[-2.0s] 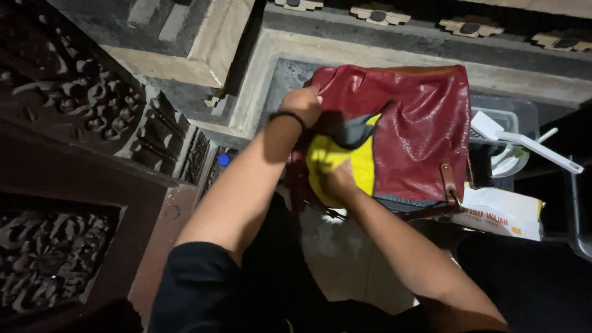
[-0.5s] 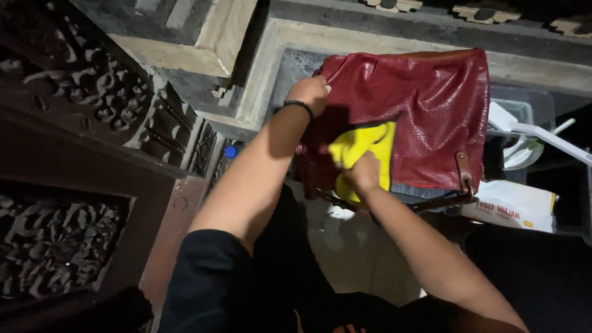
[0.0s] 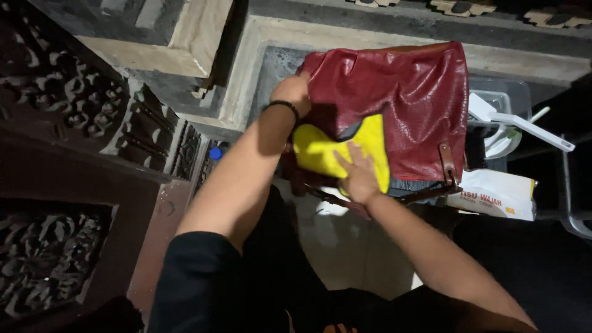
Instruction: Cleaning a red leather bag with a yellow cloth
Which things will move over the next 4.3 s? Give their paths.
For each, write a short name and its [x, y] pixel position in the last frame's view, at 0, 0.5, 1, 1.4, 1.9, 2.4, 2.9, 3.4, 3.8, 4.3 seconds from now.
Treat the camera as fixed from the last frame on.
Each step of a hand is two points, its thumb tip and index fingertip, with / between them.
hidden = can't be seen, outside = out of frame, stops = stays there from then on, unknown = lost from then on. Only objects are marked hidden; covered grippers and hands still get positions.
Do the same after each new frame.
yellow and gray cloth: [350, 155] [367, 149] [372, 157] [339, 130] [406, 149] [417, 146] [428, 128] [382, 144] [374, 134] [357, 153]
red leather bag: [384, 116] [379, 117] [378, 115] [379, 115] [377, 113] [370, 113] [376, 114] [372, 117] [371, 117] [370, 121]
left hand: [309, 98]/[307, 81] [305, 118]/[294, 100] [300, 115]/[297, 103] [298, 107]/[293, 99] [308, 91]/[304, 89] [368, 185]/[365, 166] [355, 145]/[353, 137] [349, 146]/[345, 126] [338, 145]/[337, 130] [334, 158]/[338, 133]
right hand: [340, 180]/[335, 152] [339, 154]/[351, 148] [372, 171]/[371, 151] [314, 151]/[319, 147] [422, 143]/[425, 132] [435, 137]/[437, 123] [443, 105]/[446, 105] [375, 165]/[375, 148] [382, 156]/[378, 131] [355, 178]/[351, 160]

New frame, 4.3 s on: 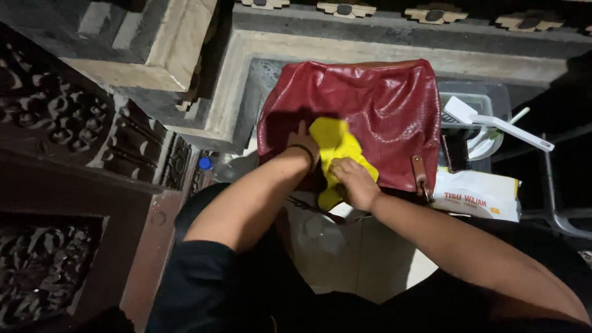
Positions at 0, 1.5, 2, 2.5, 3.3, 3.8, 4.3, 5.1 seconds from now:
yellow and gray cloth: [339, 157] [424, 115] [388, 149] [382, 140] [379, 149] [393, 159] stops
red leather bag: [350, 126] [343, 109] [343, 114] [341, 114] [345, 113] stops
left hand: [316, 162]/[320, 138] [358, 103]/[351, 110] [386, 107]/[364, 118] [371, 110]/[359, 109] [370, 96]/[363, 103] [367, 100]/[364, 91] [378, 99]/[376, 84] [390, 105]/[383, 88]
right hand: [339, 182]/[334, 164] [442, 101]/[431, 106] [400, 115]/[404, 112] [406, 114]/[402, 116] [383, 123]/[379, 106] [365, 127]/[368, 133] [368, 135]/[367, 133] [386, 117]/[385, 128]

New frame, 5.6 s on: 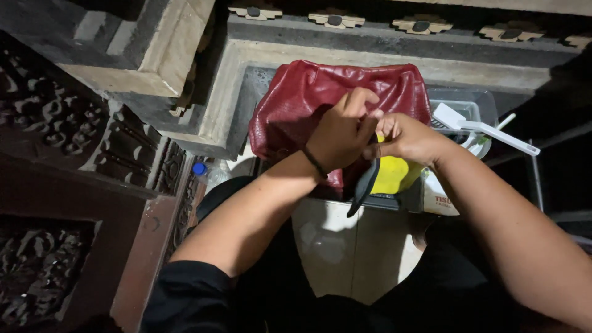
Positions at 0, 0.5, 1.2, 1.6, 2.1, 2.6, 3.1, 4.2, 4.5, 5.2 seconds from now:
yellow and gray cloth: [387, 171] [388, 166] [380, 172] [387, 173] [399, 167] [386, 170] [393, 170] [381, 169] [393, 164] [385, 169]
left hand: [380, 114]/[376, 99] [369, 107]/[368, 98] [372, 110]/[378, 92] [370, 110]/[374, 93] [361, 106]/[362, 101] [364, 102]/[368, 92] [364, 162]/[356, 141] [362, 173]/[366, 117] [357, 166]/[361, 115] [358, 167]/[363, 119]
right hand: [359, 157]/[359, 145] [381, 124]/[381, 137] [361, 163]/[356, 147] [363, 168]/[359, 153] [390, 166]/[380, 150] [363, 152]/[362, 145] [379, 135]/[377, 132] [360, 149]/[363, 154] [377, 154]/[377, 152] [366, 157]/[362, 150]

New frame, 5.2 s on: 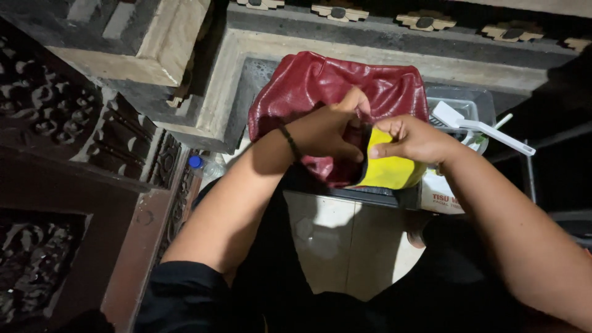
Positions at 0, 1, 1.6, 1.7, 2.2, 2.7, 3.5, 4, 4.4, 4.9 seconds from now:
yellow and gray cloth: [387, 165] [391, 159] [380, 165] [381, 168] [384, 165] [384, 157] [386, 148] [389, 151] stops
left hand: [361, 163]/[367, 113] [371, 139]/[375, 113] [365, 146]/[362, 122] [370, 160]/[372, 133] [368, 160]/[371, 142] [372, 160]/[366, 142] [374, 142]/[377, 126] [384, 152]/[379, 139] [390, 149]/[381, 136] [386, 147]/[383, 123]
right hand: [368, 152]/[363, 145] [390, 117]/[388, 140] [383, 170]/[385, 158] [380, 172]/[382, 159] [391, 161]/[386, 153] [389, 152]/[388, 147] [404, 160]/[398, 125] [398, 155]/[398, 134] [401, 144]/[398, 133] [398, 127]/[396, 120]

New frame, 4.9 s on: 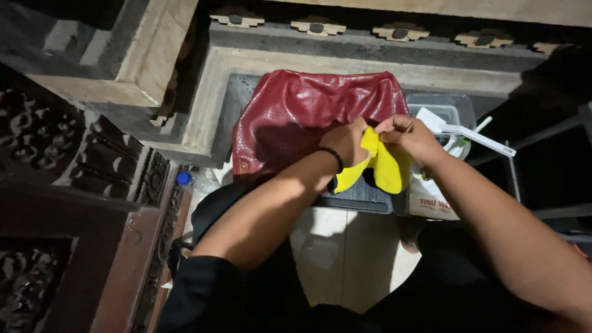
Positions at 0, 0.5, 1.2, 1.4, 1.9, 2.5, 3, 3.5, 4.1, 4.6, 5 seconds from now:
left hand: [368, 156]/[364, 133] [367, 154]/[364, 130] [368, 154]/[365, 136] [365, 149]/[362, 133] [361, 144]/[363, 134] [360, 134]/[359, 133] [346, 156]/[346, 138] [360, 156]/[357, 133] [355, 141]/[358, 135] [347, 147]/[338, 126] [361, 164]/[348, 116]
right hand: [379, 136]/[376, 129] [385, 131]/[387, 128] [377, 165]/[382, 150] [374, 161]/[384, 144] [374, 149]/[375, 136] [369, 154]/[367, 127] [374, 151]/[369, 127] [374, 152]/[370, 131] [370, 148]/[362, 126] [368, 149]/[361, 132] [363, 143]/[351, 125]

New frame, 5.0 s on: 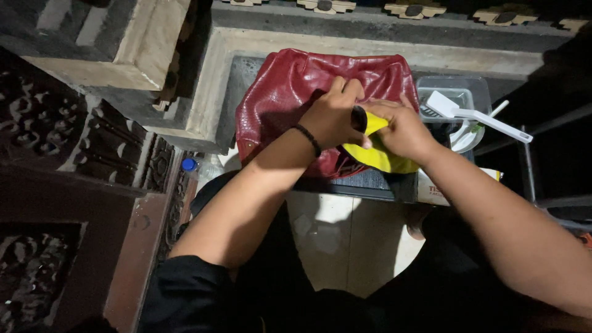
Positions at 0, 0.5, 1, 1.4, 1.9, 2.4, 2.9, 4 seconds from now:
yellow and gray cloth: [377, 143] [379, 141] [389, 132] [388, 134] [386, 141] [413, 113] [381, 142] [382, 136]
left hand: [372, 149]/[359, 98] [371, 135]/[361, 93] [370, 126]/[357, 90] [377, 125]/[370, 97] [376, 124]/[366, 99] [367, 132]/[359, 108] [379, 134]/[372, 103] [381, 129]/[372, 109]
right hand: [374, 126]/[362, 108] [373, 122]/[364, 106] [390, 119]/[397, 114] [387, 112]/[399, 108] [390, 104]/[387, 108] [446, 89]/[441, 88] [389, 118]/[390, 109] [396, 110]/[395, 113]

